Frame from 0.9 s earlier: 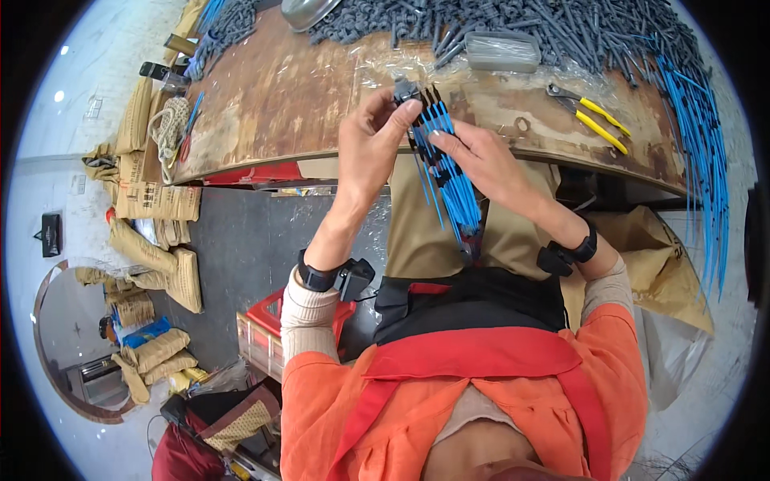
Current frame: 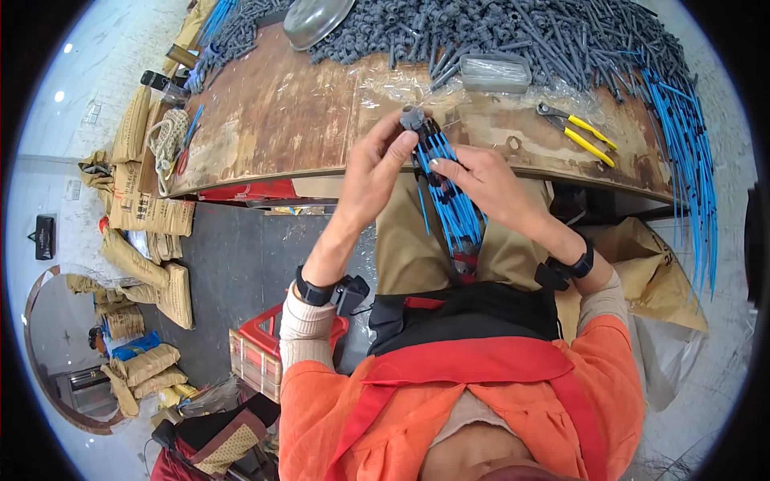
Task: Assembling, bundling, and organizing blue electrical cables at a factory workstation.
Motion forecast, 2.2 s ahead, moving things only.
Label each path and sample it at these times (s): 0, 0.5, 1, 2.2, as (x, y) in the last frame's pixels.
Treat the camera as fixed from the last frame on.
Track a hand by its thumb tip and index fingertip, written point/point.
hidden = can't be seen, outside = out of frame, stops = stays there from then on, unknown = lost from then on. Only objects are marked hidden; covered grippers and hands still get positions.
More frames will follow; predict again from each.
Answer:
bundle of blue cables with black and gray ends: (445, 186) (430, 208) (400, 227) (360, 251)
left hand: (414, 124)/(419, 104) (400, 156)/(401, 143) (353, 185)/(371, 159) (341, 220)/(336, 206)
right hand: (435, 157)/(443, 166) (429, 182)/(433, 187) (399, 201)/(399, 194) (361, 236)/(361, 231)

